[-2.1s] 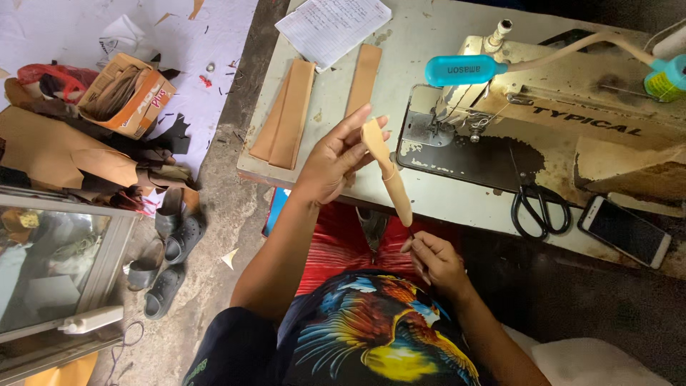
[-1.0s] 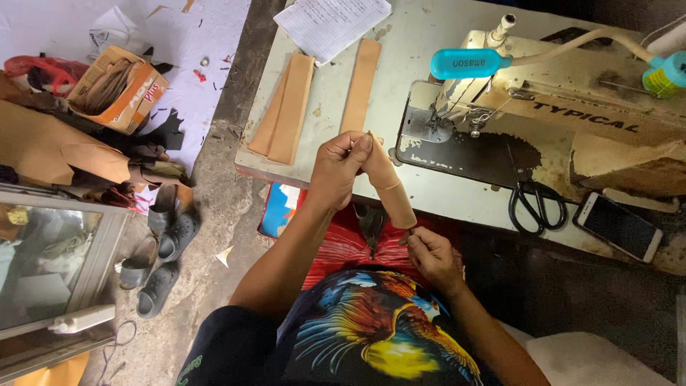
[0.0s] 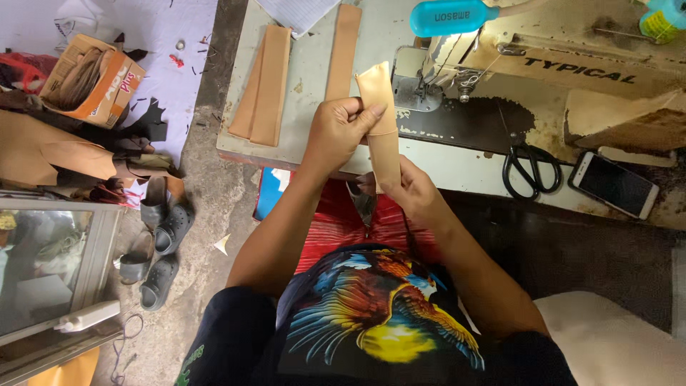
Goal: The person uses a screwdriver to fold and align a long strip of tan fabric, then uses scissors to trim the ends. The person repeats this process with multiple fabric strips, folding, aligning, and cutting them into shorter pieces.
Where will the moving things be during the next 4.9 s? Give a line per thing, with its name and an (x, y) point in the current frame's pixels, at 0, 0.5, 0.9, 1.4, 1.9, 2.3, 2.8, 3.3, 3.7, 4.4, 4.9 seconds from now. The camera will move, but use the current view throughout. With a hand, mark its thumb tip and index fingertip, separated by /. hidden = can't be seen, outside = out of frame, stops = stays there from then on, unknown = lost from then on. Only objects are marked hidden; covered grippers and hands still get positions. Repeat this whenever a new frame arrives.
long tan fabric strip: (382, 129) (376, 135) (371, 127) (358, 93) (357, 101) (350, 115) (356, 116) (354, 119) (351, 119) (356, 115) (329, 89)
long screwdriver with blue and yellow handle: hidden hidden hidden (377, 220) (360, 217) (359, 222) (362, 224) (360, 227) (360, 226) (360, 213) (365, 186)
left hand: (380, 108)/(379, 116) (367, 106)/(369, 117) (356, 97)/(385, 92) (374, 85)/(372, 88) (361, 91)/(369, 104) (352, 95)/(362, 108) (373, 128)/(367, 133) (371, 129)/(367, 136) (370, 129)/(365, 136) (370, 153)/(369, 151) (345, 118)/(357, 112)
right hand: (376, 177)/(367, 166) (375, 193)/(370, 206) (395, 174)/(386, 198) (363, 158)/(359, 156) (348, 155)/(341, 157) (354, 182)/(340, 185) (360, 171)/(343, 178) (360, 174)/(346, 183) (353, 187)/(345, 189) (345, 219)/(339, 217) (366, 211)/(363, 214)

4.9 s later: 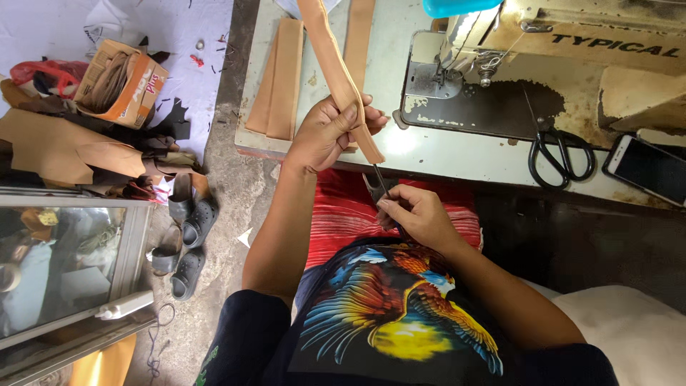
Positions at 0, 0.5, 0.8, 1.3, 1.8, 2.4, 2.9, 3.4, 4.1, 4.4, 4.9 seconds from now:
long tan fabric strip: (340, 77) (339, 70) (337, 72) (350, 79) (376, 97) (386, 102) (398, 100) (390, 97) (367, 95) (375, 91) (386, 95)
long screwdriver with blue and yellow handle: (379, 177) (384, 173) (384, 174) (395, 173) (410, 188) (417, 210) (423, 228) (415, 231) (400, 188) (412, 228) (398, 231)
left hand: (356, 107)/(369, 100) (363, 111)/(370, 105) (363, 110)/(368, 108) (372, 106)/(377, 92) (398, 130)/(390, 120) (403, 118)/(406, 119) (399, 120)/(410, 102) (406, 121)/(412, 121) (382, 106)/(390, 101) (381, 121)/(396, 101) (402, 124)/(408, 118)
right hand: (381, 202)/(378, 205) (386, 199)/(380, 203) (386, 199)/(380, 202) (398, 191)/(392, 192) (399, 198)/(399, 174) (393, 171)/(388, 187) (403, 183)/(402, 179) (390, 159)/(380, 161) (398, 201)/(381, 207) (407, 192)/(379, 201) (381, 173)/(368, 186)

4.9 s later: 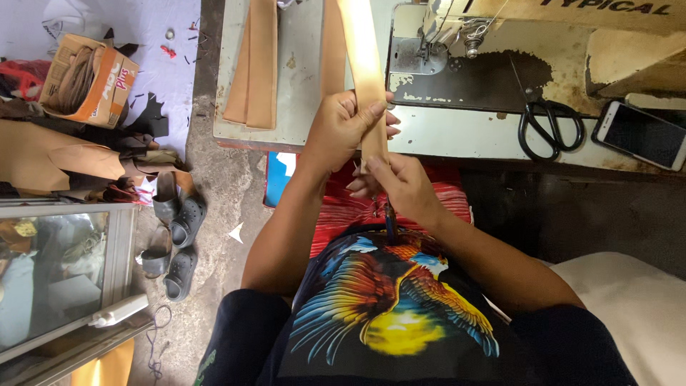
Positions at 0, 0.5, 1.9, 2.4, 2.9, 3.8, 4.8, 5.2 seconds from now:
long tan fabric strip: (368, 73) (355, 79) (345, 89) (349, 97) (330, 80) (199, 17) (333, 66) (298, 47)
long screwdriver with blue and yellow handle: (389, 217) (381, 187) (367, 208) (361, 215) (398, 182) (454, 131) (444, 71) (444, 71)
left hand: (386, 104)/(392, 97) (375, 108)/(381, 100) (359, 110)/(362, 116) (364, 112)/(362, 123) (343, 98)/(355, 95) (206, 31)/(210, 7) (357, 78)/(343, 55) (337, 74)/(330, 51)
right hand: (368, 157)/(355, 172) (369, 194)/(359, 208) (363, 168)/(361, 179) (348, 192)/(349, 180) (359, 179)/(360, 161) (471, 149)/(467, 142) (391, 94)/(391, 90) (393, 91)/(389, 86)

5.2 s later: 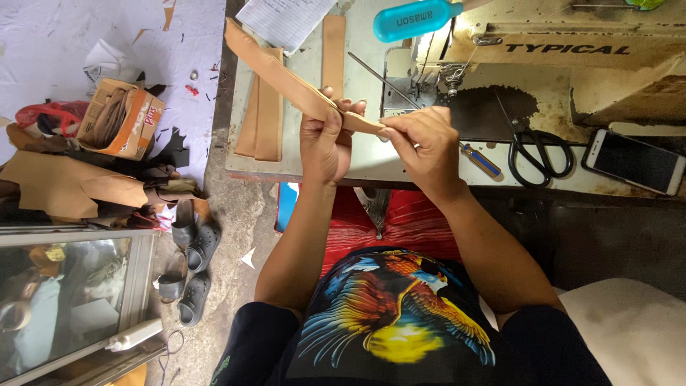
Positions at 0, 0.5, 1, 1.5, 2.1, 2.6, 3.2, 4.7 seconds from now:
long tan fabric strip: (300, 91) (301, 107) (321, 103) (336, 112) (311, 101) (321, 108) (321, 109) (313, 132)
left hand: (335, 111)/(329, 92) (305, 102)/(305, 92) (333, 106)/(323, 83) (342, 111)/(331, 96) (328, 103)/(311, 82) (348, 126)/(329, 103) (336, 116)/(322, 103) (260, 94)/(269, 92)
right hand: (383, 126)/(379, 121) (379, 128)/(379, 127) (378, 133)/(373, 135) (370, 138)/(363, 144) (360, 157)/(363, 153) (356, 145)/(357, 139) (344, 160)/(342, 157) (394, 169)/(389, 167)

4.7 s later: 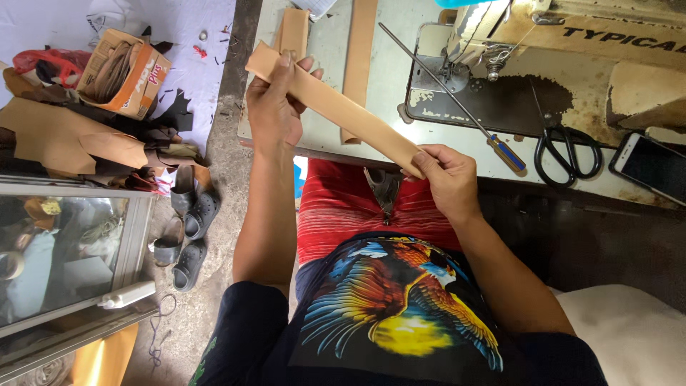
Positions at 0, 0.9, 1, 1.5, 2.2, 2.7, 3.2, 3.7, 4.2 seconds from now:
long tan fabric strip: (337, 107) (351, 129) (348, 141) (343, 149) (386, 139) (394, 126) (397, 131) stops
black scissors: (558, 135) (558, 135) (558, 135) (558, 135) (519, 190) (452, 165) (443, 158) (442, 168) (449, 178)
left hand: (286, 59)/(294, 58) (268, 72)/(292, 64) (280, 73)/(299, 72) (353, 146)/(364, 138) (399, 134)/(397, 142) (408, 130)/(414, 129) (409, 137)/(415, 137) (412, 141)/(416, 143) (401, 138)/(405, 142)
right hand: (416, 155)/(410, 153) (426, 179)/(423, 171) (413, 196)/(408, 189) (560, 161)/(583, 149) (489, 206)/(498, 195) (446, 182)/(458, 169) (425, 176)/(456, 156) (440, 181)/(462, 179) (441, 197)/(464, 191)

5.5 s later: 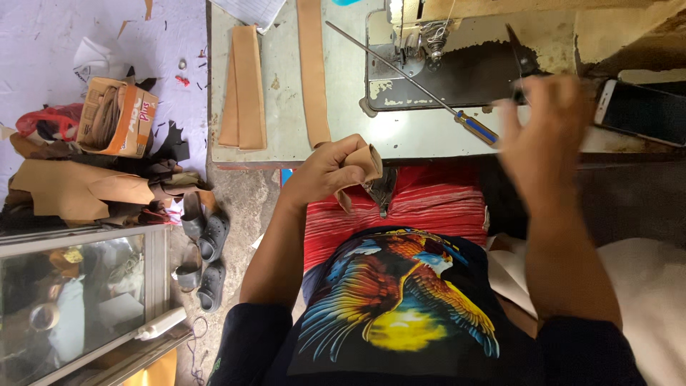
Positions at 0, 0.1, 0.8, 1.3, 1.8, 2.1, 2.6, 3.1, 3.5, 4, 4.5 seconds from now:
long tan fabric strip: (362, 166) (368, 161) (329, 167) (330, 177) (232, 96) (215, 96) stops
short tan fabric strip: (249, 87) (249, 87) (249, 87) (249, 87) (249, 87) (249, 87) (227, 74) (303, 92) (321, 104) (333, 97) (339, 90)
long screwdriver with blue and yellow handle: (413, 83) (413, 83) (413, 83) (413, 83) (413, 83) (413, 83) (409, 86) (335, 82) (341, 83) (344, 75) (349, 72)
black scissors: (525, 70) (533, 83) stops
left hand: (367, 173)/(369, 169) (373, 174)/(371, 163) (330, 143)/(339, 169) (331, 161)/(334, 180) (261, 1)/outside (262, 70)/(246, 57) (239, 93)/(242, 89) (320, 113)/(314, 101) (336, 138)/(347, 131) (346, 138)/(354, 133) (353, 134)/(358, 127)
right hand: (505, 100)/(520, 89) (416, 153)/(424, 139) (372, 166)/(375, 164) (366, 139)/(368, 143) (417, 131)/(428, 118) (448, 136)/(472, 113) (453, 139)/(457, 132) (366, 151)/(364, 147) (360, 145)/(364, 155) (364, 144)/(369, 153) (371, 147)/(371, 159)

